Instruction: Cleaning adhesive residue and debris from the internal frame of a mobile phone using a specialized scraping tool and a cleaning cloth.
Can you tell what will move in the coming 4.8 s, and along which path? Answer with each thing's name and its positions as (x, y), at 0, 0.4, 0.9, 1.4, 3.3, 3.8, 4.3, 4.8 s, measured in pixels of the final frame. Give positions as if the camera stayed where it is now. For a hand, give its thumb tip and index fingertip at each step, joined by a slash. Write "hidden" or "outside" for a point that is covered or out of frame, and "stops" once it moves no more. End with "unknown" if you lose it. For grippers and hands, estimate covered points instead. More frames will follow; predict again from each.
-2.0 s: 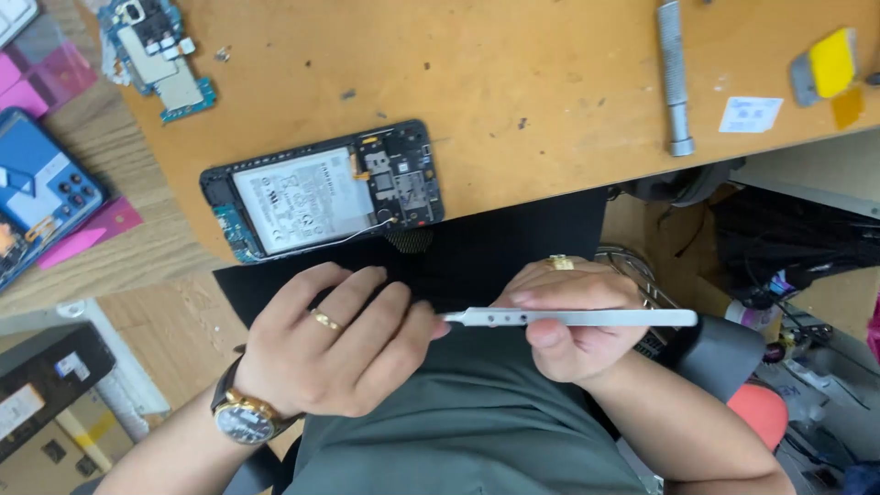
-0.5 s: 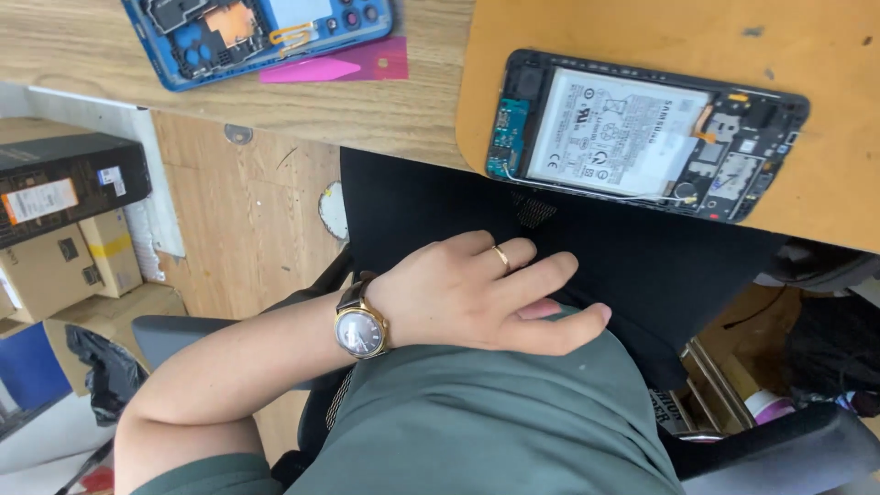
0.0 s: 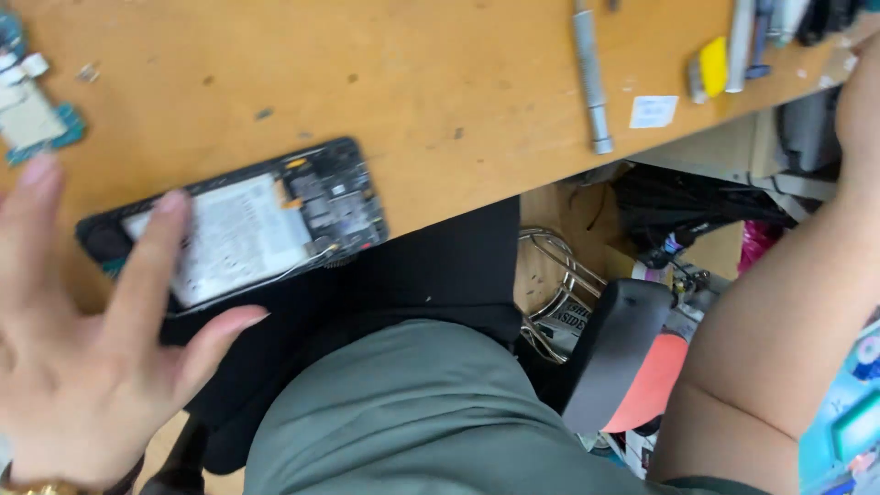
black phone frame with battery: (236, 227) (236, 227) (236, 227) (236, 227) (241, 230) (230, 237) (251, 231) (208, 247)
white cleaning cloth: hidden hidden outside outside hidden hidden hidden (236, 243)

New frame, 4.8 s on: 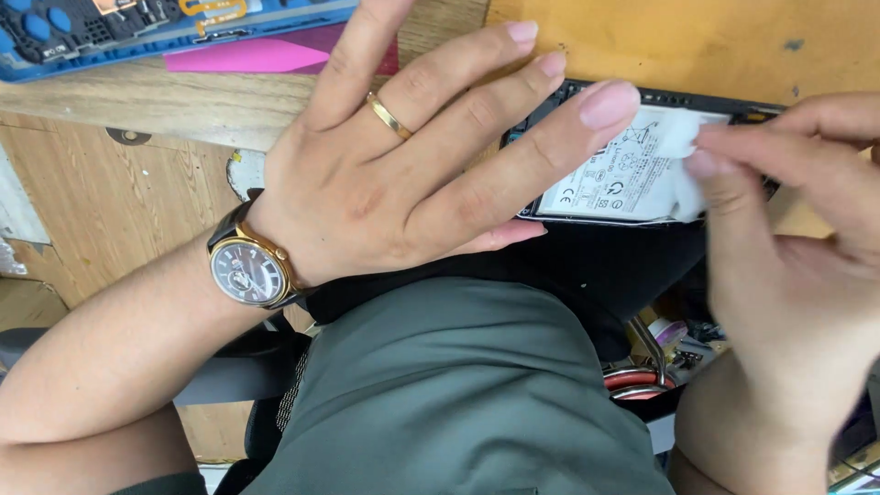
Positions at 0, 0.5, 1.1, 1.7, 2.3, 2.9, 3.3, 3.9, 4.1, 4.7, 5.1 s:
black phone frame with battery: (646, 158) (561, 200) (616, 164) (608, 184) (647, 178) (670, 164) (665, 151) (659, 141) (726, 110) (787, 152) outside
white cleaning cloth: (683, 172) (562, 160) (649, 104) (604, 77) (644, 161) (596, 186) (584, 193) (652, 228) (646, 231) (634, 89) (535, 115)
left hand: (554, 232)/(607, 107) (572, 241)/(600, 102) (571, 242)/(578, 95) (573, 255)/(550, 113) (576, 254)/(586, 134) (573, 243)/(570, 111) (578, 237)/(600, 109) (589, 169)/(587, 154) (566, 176)/(602, 133) (626, 230)/(655, 126) (635, 280)/(689, 186)
right hand: (700, 127)/(711, 127) (591, 131)/(590, 157) (649, 155)/(651, 174) (660, 128)/(659, 152) (668, 162)/(679, 188) (606, 170)/(587, 208) (596, 167)/(576, 202) (679, 187)/(683, 203) (668, 167)/(675, 199) (765, 127)/(720, 140) (711, 206)/(673, 205)

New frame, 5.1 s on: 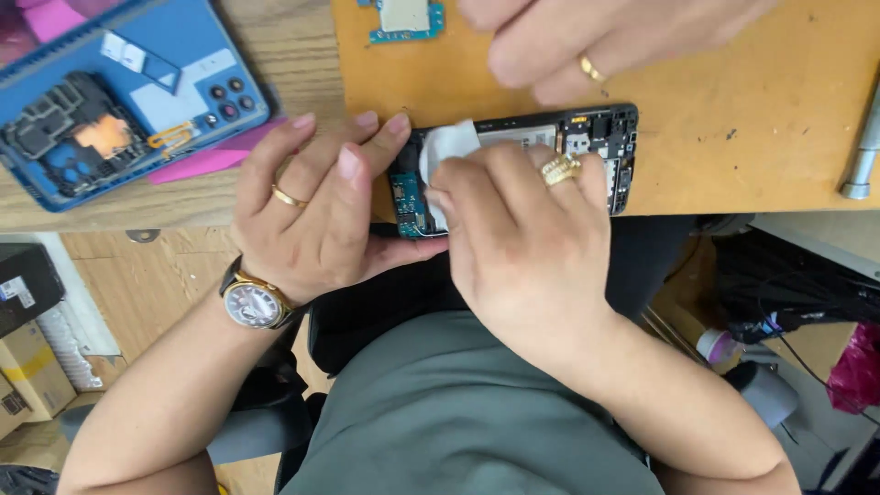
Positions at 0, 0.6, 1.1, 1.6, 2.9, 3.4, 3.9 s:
black phone frame with battery: (516, 144) (442, 228) (467, 222) hidden hidden hidden hidden
white cleaning cloth: (445, 154) (529, 325) (514, 310) (530, 294) outside stops
left hand: (454, 245)/(358, 162) (453, 273)/(341, 166) (345, 388)/(177, 174) (296, 457)/(193, 190) unknown
right hand: (450, 177)/(452, 185) (527, 356)/(530, 356) (510, 342)/(518, 346) (553, 335)/(539, 329) unknown

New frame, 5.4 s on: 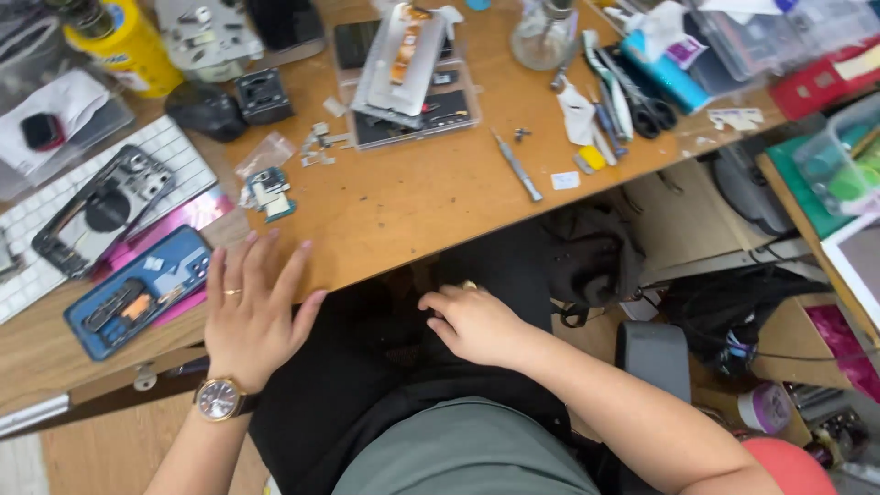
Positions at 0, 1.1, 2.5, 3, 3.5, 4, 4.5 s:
black phone frame with battery: hidden hidden hidden hidden (323, 183) (325, 232) (303, 246)
metal tweezers: (601, 142) (601, 142) hidden hidden hidden (434, 288) (417, 215)
left hand: (325, 289)/(306, 243) (403, 226)/(373, 192) unknown
right hand: (433, 319)/(423, 311) (646, 70)/(645, 76) unknown

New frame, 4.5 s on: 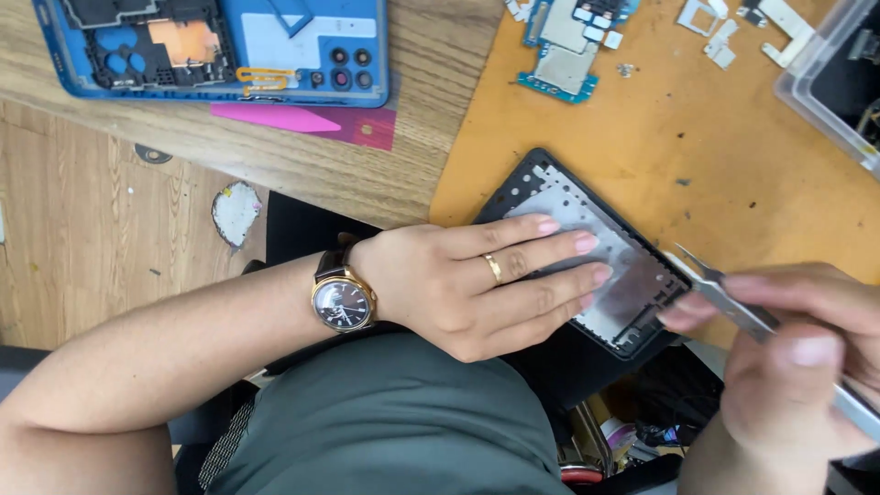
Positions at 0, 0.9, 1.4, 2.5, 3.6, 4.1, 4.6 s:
black phone frame with battery: (584, 254) (554, 224) (565, 227) (620, 247) (613, 247) (604, 247) (569, 238)
metal tweezers: (763, 327) (683, 226) (712, 276) (780, 407) (725, 319) (664, 256) (625, 229)
left hand: (569, 315)/(595, 286) (544, 293)/(583, 257) (556, 295)/(593, 262) (603, 298)/(625, 281) (599, 299)/(624, 284) (599, 306)/(625, 285) (577, 305)/(595, 286)
right hand: (800, 322)/(750, 284) (596, 168)/(603, 157) (639, 211)/(658, 208) (775, 457)/(784, 389) (743, 311)/(755, 302) (690, 255)/(700, 243) (641, 229)/(644, 224)

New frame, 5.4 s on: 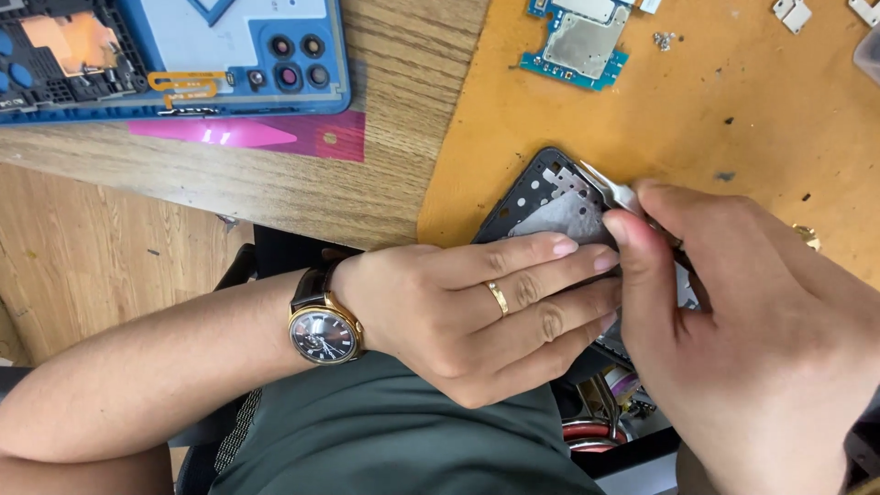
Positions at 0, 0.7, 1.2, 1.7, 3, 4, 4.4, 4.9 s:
black phone frame with battery: (571, 241) (587, 260) (549, 229) (548, 222) (630, 263) (624, 249) (626, 251) (630, 252)
metal tweezers: (633, 205) (707, 261) (654, 208) (654, 214) (740, 298) (708, 276) (750, 301) (752, 284)
left hand: (574, 339)/(613, 310) (581, 340)/(608, 305) (542, 338)/(584, 301) (547, 334)/(580, 296) (625, 336)/(639, 314) (626, 328)/(645, 305) (622, 323)/(645, 296) (630, 320)/(648, 297)
right hand: (644, 209)/(660, 207) (665, 243)/(719, 224) (612, 197)/(655, 193) (615, 207)/(659, 209) (704, 273)/(749, 290) (680, 261)/(733, 279) (708, 289)/(754, 288) (708, 277)/(753, 275)

